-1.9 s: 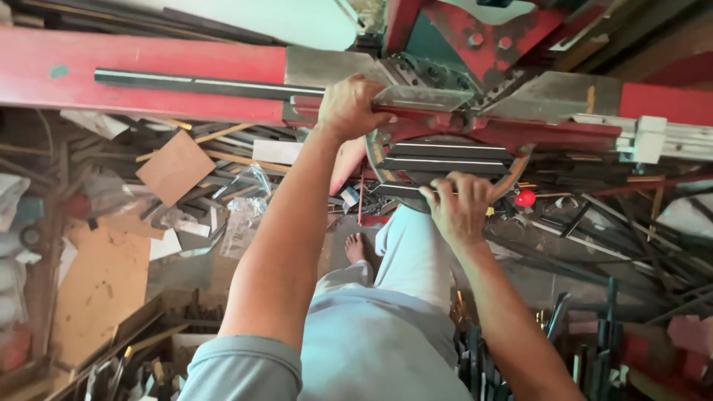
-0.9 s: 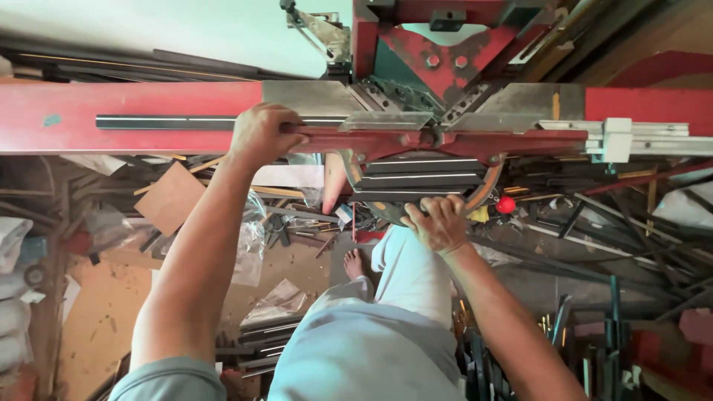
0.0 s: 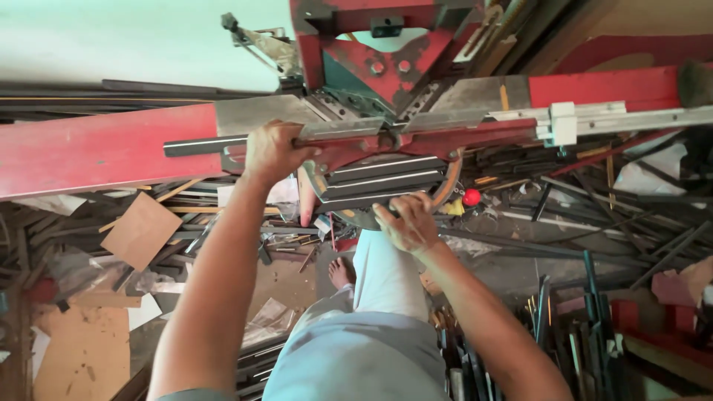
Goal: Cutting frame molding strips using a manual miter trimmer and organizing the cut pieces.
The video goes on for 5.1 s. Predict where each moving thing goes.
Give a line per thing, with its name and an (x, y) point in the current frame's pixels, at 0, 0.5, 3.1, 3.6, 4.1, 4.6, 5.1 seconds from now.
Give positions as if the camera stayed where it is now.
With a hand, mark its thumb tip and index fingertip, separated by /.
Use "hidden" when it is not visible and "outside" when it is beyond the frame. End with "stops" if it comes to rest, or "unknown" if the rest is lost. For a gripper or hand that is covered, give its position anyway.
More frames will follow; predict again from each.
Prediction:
long black molding strip: (332, 133) (325, 136) (282, 137) (261, 137) (245, 128) stops
short black mitered molding piece: hidden hidden hidden (460, 101) (381, 194) (349, 234) (342, 250)
short black mitered molding piece: (368, 203) (368, 203) (368, 203) (368, 203) (368, 203) (368, 203) (350, 239)
left hand: (319, 153)/(302, 145) (317, 156)/(305, 136) (325, 160)/(319, 135) (304, 155)/(285, 108) (315, 199)/(315, 198) (302, 238)/(311, 230) (331, 223)/(328, 214)
right hand: (381, 221)/(377, 209) (455, 196)/(457, 214) unknown

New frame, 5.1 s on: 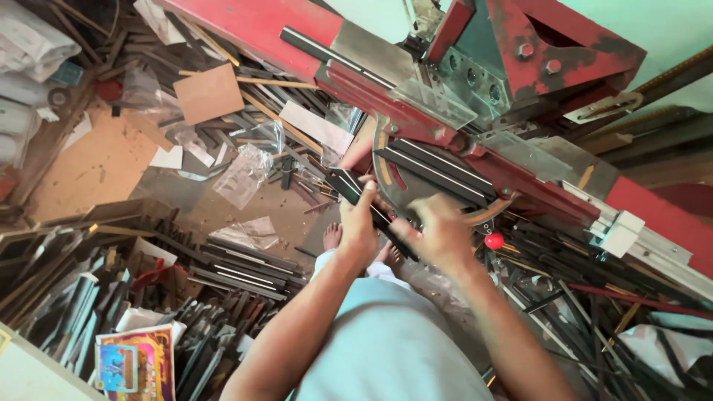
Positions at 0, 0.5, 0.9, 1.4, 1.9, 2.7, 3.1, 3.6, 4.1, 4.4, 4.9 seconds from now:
short black mitered molding piece: (430, 178) (419, 178) (404, 226) hidden hidden hidden hidden hidden hidden hidden hidden
short black mitered molding piece: (442, 166) (442, 166) (442, 166) (427, 170) (210, 202) hidden hidden hidden hidden hidden hidden
bundle of black molding pieces: hidden (393, 210) (388, 218) (354, 230) (193, 215) outside outside outside outside outside outside
left hand: (373, 184)/(374, 176) (382, 186)/(381, 179) (379, 186)/(375, 180) (339, 206)/(338, 192) (180, 193)/(185, 191) outside outside outside outside outside outside
right hand: (397, 225)/(414, 202) (429, 207)/(433, 181) (411, 212)/(422, 184) (437, 196)/(441, 173) (208, 236)/(206, 190) outside outside outside outside outside outside

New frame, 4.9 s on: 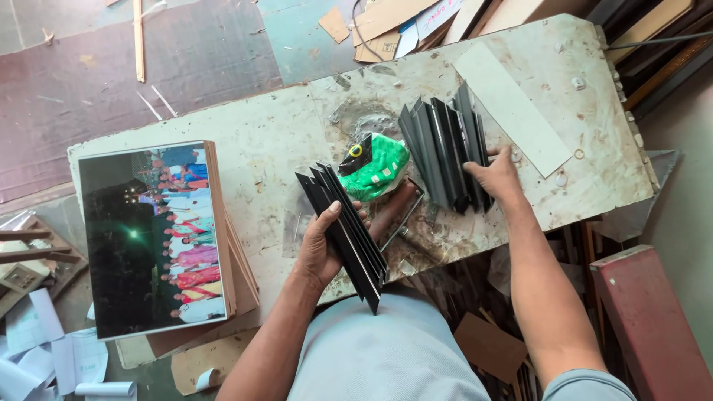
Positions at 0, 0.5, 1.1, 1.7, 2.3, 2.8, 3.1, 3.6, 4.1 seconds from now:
bundle of black molding pieces: (345, 234) (353, 221) (383, 202) (403, 190) (404, 222) (383, 180) (377, 201) (370, 224) (367, 226)
few black mitered molding pieces: (474, 147) (479, 152) (479, 158) (421, 164) hidden hidden hidden hidden hidden
pair of black mitered molding pieces: (457, 154) (457, 154) (457, 154) (457, 154) (472, 150) (403, 139) hidden hidden hidden
short black mitered molding piece: (443, 154) (443, 154) (443, 154) (443, 154) (443, 154) (443, 154) (443, 154) (456, 146) (468, 154)
left hand: (336, 203)/(356, 204) (348, 196)/(366, 193) (373, 179)/(396, 174) (399, 187)/(408, 192) (389, 199)/(413, 189) (390, 190)/(396, 181) (383, 211)/(404, 205) (355, 209)/(391, 194) (351, 211)/(388, 195)
right hand: (466, 166)/(493, 151) (475, 162)/(480, 161) (467, 189)/(475, 160) (411, 194)/(427, 161) (461, 172)/(491, 149) (411, 212)/(410, 193) (389, 244)/(394, 214) (456, 167)/(471, 150) (470, 177)/(479, 172)

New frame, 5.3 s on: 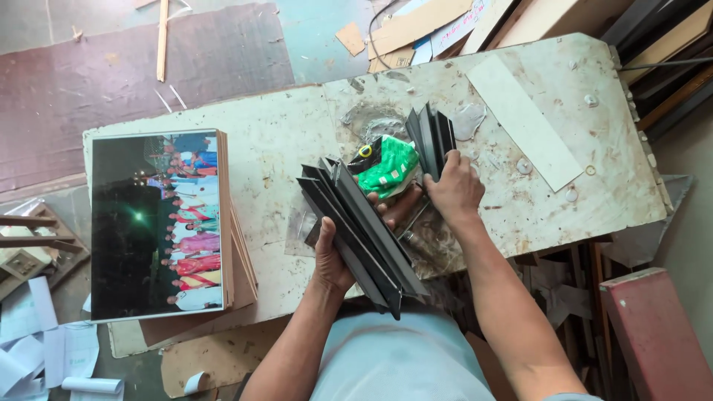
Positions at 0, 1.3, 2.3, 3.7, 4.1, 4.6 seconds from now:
bundle of black molding pieces: (359, 234) (356, 237) (348, 241) (476, 182) (489, 187) (546, 244)
small stack of black molding pieces: (432, 145) (445, 164) (436, 159) hidden hidden hidden
short black mitered molding piece: (446, 143) (530, 176) (446, 142) hidden hidden hidden
left hand: (322, 219)/(368, 193) (317, 218)/(361, 193) (305, 225)/(337, 185) (487, 164)/(442, 153) (483, 183)/(449, 166) (484, 336)/(471, 367)
right hand: (427, 172)/(450, 156) (495, 189)/(502, 169) (433, 172)/(459, 152) (474, 177)/(507, 166) (494, 192)/(525, 184) (533, 388)/(487, 339)

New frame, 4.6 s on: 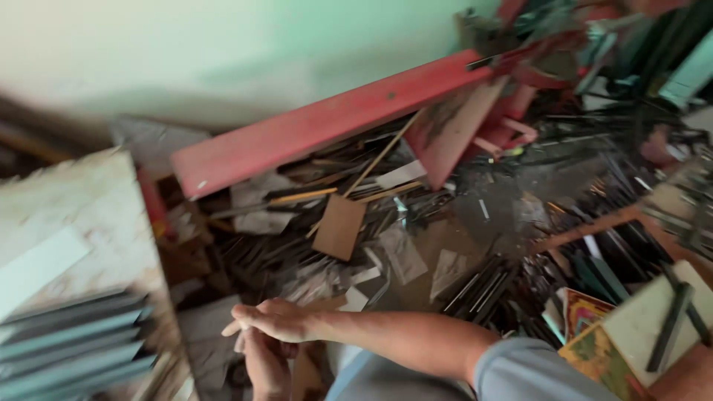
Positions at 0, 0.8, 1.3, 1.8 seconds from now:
long black molding strip: (496, 59) (496, 59) (496, 59) (525, 34)
left hand: (241, 322)/(275, 324) (479, 143)/(487, 171) (478, 61)/(465, 51) (511, 49)/(501, 40)
right hand: (241, 310)/(225, 337) (510, 153)/(508, 165) (538, 111)/(548, 121) (573, 98)/(573, 105)

